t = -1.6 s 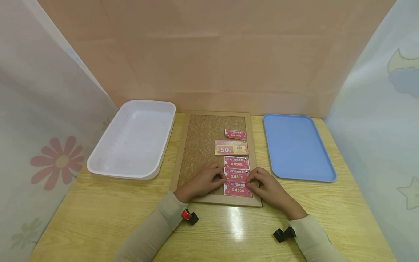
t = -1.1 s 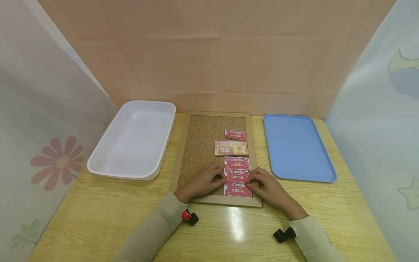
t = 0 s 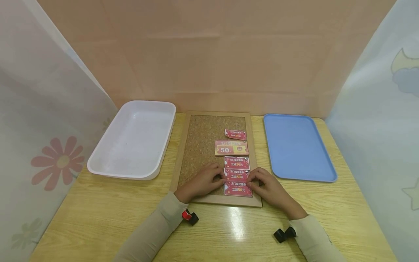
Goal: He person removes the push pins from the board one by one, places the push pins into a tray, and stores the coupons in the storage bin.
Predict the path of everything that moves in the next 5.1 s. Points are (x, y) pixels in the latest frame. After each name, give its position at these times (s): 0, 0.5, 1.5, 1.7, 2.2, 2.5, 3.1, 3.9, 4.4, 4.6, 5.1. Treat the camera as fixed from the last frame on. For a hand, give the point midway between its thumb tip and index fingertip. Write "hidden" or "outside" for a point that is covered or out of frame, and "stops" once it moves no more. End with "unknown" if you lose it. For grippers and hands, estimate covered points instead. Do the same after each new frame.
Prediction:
red coupon: (238, 188) (238, 189) (238, 186) (238, 185) (236, 179) (230, 169) (216, 153) (193, 138) (178, 132) (174, 130) (162, 128)
silver push pin: (247, 183) (250, 181) (253, 179) (254, 178) (261, 172) (263, 169) (271, 165) (277, 163) (282, 162) stops
left hand: (229, 183) (229, 183) (228, 181) (228, 181) (226, 176) (220, 167) (203, 155) (179, 142) (164, 137) (159, 136) (147, 134)
right hand: (251, 185) (254, 183) (258, 179) (260, 178) (267, 173) (269, 171) (277, 167) (283, 164) (289, 163) stops

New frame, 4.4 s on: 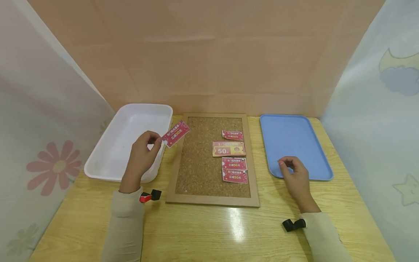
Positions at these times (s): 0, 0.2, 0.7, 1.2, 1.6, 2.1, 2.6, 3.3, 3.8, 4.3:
red coupon: (175, 134) (171, 132) (159, 130) (153, 132) (149, 135) (152, 137) (151, 139) (152, 141) (152, 144) (154, 150)
left hand: (161, 140) (156, 138) (144, 137) (139, 139) (137, 141) (139, 143) stops

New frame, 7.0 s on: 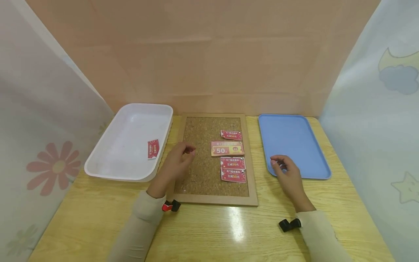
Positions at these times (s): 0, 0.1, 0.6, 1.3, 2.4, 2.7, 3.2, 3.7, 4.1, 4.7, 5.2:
left hand: (197, 152) (200, 153) (212, 159) (227, 163) (228, 169) stops
right hand: (276, 161) (271, 162) (259, 166) (247, 166) (246, 171) stops

